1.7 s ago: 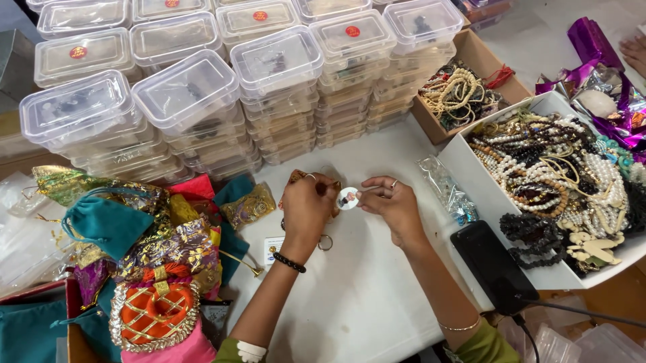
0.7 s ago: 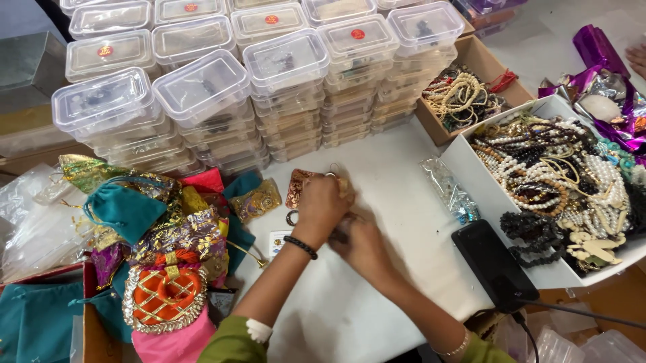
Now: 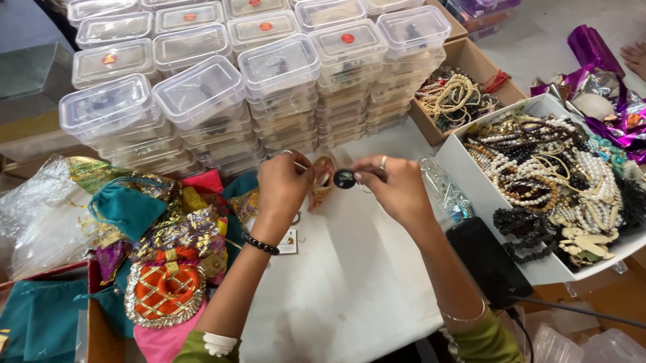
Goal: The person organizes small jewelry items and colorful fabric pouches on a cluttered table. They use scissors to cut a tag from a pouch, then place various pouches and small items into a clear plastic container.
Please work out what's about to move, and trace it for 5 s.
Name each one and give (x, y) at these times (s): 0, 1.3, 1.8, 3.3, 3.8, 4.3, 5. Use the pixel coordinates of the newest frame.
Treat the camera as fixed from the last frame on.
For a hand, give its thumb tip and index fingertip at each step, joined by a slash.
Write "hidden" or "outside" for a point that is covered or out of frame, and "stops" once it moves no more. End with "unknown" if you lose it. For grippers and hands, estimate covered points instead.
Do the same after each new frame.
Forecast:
peach brocade drawstring pouch: (320, 182) (308, 187) (306, 185) (295, 184) (280, 184) (281, 188) (285, 201)
white rectangular earring card: (287, 241) (283, 242) (325, 211) hidden hidden hidden hidden
left hand: (316, 167)/(307, 167) (296, 165)/(295, 159) (292, 181)/(303, 176) (297, 196)/(303, 169) (277, 183)/(277, 162) (279, 186)/(283, 168) (279, 194)/(289, 178)
right hand: (358, 176)/(356, 166) (291, 254)/(294, 230) (341, 209)/(335, 190) (304, 198)/(304, 192) (300, 218)/(292, 211) (300, 203)/(303, 198) (302, 199)/(292, 167)

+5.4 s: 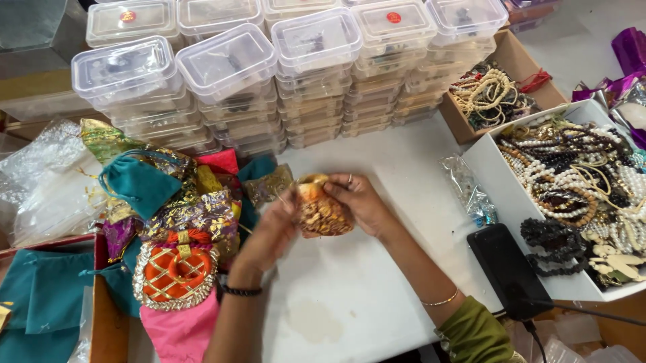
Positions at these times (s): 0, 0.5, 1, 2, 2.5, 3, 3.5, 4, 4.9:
peach brocade drawstring pouch: (322, 209) (320, 221) (320, 219) (321, 195) (336, 229) (335, 235) (335, 240) (104, 229) (142, 230)
left hand: (291, 198)/(306, 184) (301, 204)/(319, 206) (304, 224)/(301, 208) (266, 203)/(270, 202) (328, 231)/(329, 220) (311, 226)/(315, 208) (344, 255)/(342, 228) (147, 236)/(79, 227) (108, 196)/(71, 178)
right hand: (328, 188)/(321, 186) (332, 202)/(329, 194) (360, 184)/(354, 178) (398, 166)/(394, 162) (335, 210)/(330, 204) (361, 202)/(342, 195) (360, 201)/(344, 196) stops

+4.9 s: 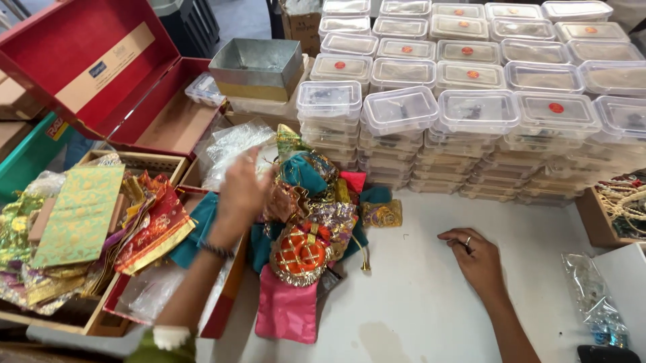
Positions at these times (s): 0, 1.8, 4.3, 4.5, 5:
right hand: (456, 244)/(443, 237) (412, 248)/(407, 227) (326, 235)/(347, 202) (307, 240)/(326, 206) (332, 239)/(349, 208)

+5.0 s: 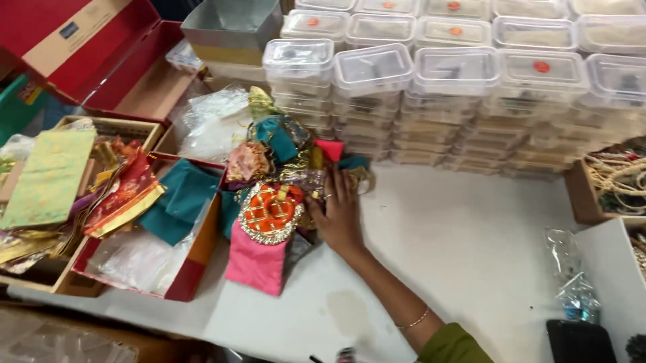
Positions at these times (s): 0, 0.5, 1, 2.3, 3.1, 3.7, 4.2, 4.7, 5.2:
large clear hinged plastic box: hidden (296, 335) (404, 208) (422, 222) (413, 205) (395, 199) (450, 220) (456, 229) (456, 229)
right hand: (309, 197)/(328, 167) (379, 177)/(388, 157) (473, 185)/(451, 180) (435, 204)/(439, 186) (461, 242)/(444, 210) (429, 219)/(437, 209) (524, 191)/(565, 195) (579, 206)/(575, 195) (556, 212)/(546, 200)

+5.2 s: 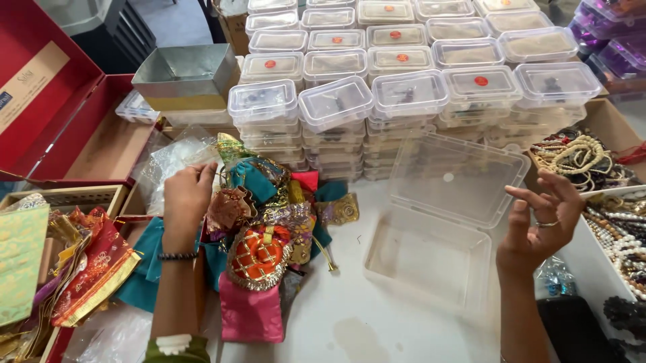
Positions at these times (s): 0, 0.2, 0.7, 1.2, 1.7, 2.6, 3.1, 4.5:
peach brocade drawstring pouch: (229, 209) (229, 209) (229, 209) (229, 209) (229, 209) (239, 209) (380, 220) (433, 263)
teal velvet drawstring pouch: (252, 180) (260, 182) (368, 201) (402, 224) (392, 233) (393, 248) (394, 237) (394, 237)
orange pouch with gold lattice: (258, 256) (258, 256) (258, 256) (258, 256) (258, 256) (258, 256) (258, 256) (285, 265)
left hand: (215, 165)/(211, 165) (239, 176)/(235, 170) (339, 192)/(340, 180) (401, 232)/(393, 230) (386, 224)/(372, 206) (243, 193)/(247, 196) (361, 209)/(364, 190) (309, 224)/(313, 209)
right hand: (520, 201)/(509, 192) (507, 203)/(496, 195) (473, 212)/(468, 201) (447, 213)/(443, 206) (439, 217)/(435, 208) (376, 242)/(372, 227) (404, 214)/(406, 194) (480, 226)/(474, 223)

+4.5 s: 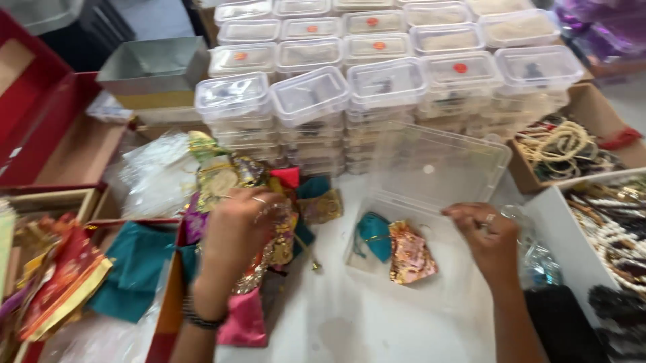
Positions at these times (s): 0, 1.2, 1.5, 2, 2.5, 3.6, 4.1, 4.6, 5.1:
orange pouch with gold lattice: (256, 264) (420, 240) (401, 249) (412, 225) (412, 225) (412, 225) (412, 225) (412, 225) hidden
pink satin snap pouch: (242, 318) (242, 318) (232, 313) (334, 245) (321, 233) (339, 248) (355, 254) (385, 241) (381, 234)
lilac and gold organza pouch: (262, 227) (262, 227) (262, 227) (262, 227) (262, 227) (262, 227) (262, 227) (257, 234) (312, 234)
left hand: (278, 220)/(282, 204) (236, 272)/(221, 245) (220, 305)/(194, 288) (309, 240)/(308, 233) (306, 221)/(333, 219) (338, 278)/(352, 233) (347, 280)/(353, 226) (261, 230)/(241, 229) (309, 246)/(305, 238)
right hand: (455, 214)/(450, 211) (426, 227)/(425, 209) (403, 236)/(403, 214) (337, 246)/(335, 216) (347, 274)/(337, 274) (349, 257)/(352, 254) (356, 256)/(364, 253) (401, 245)/(405, 235) (367, 266)/(368, 218)

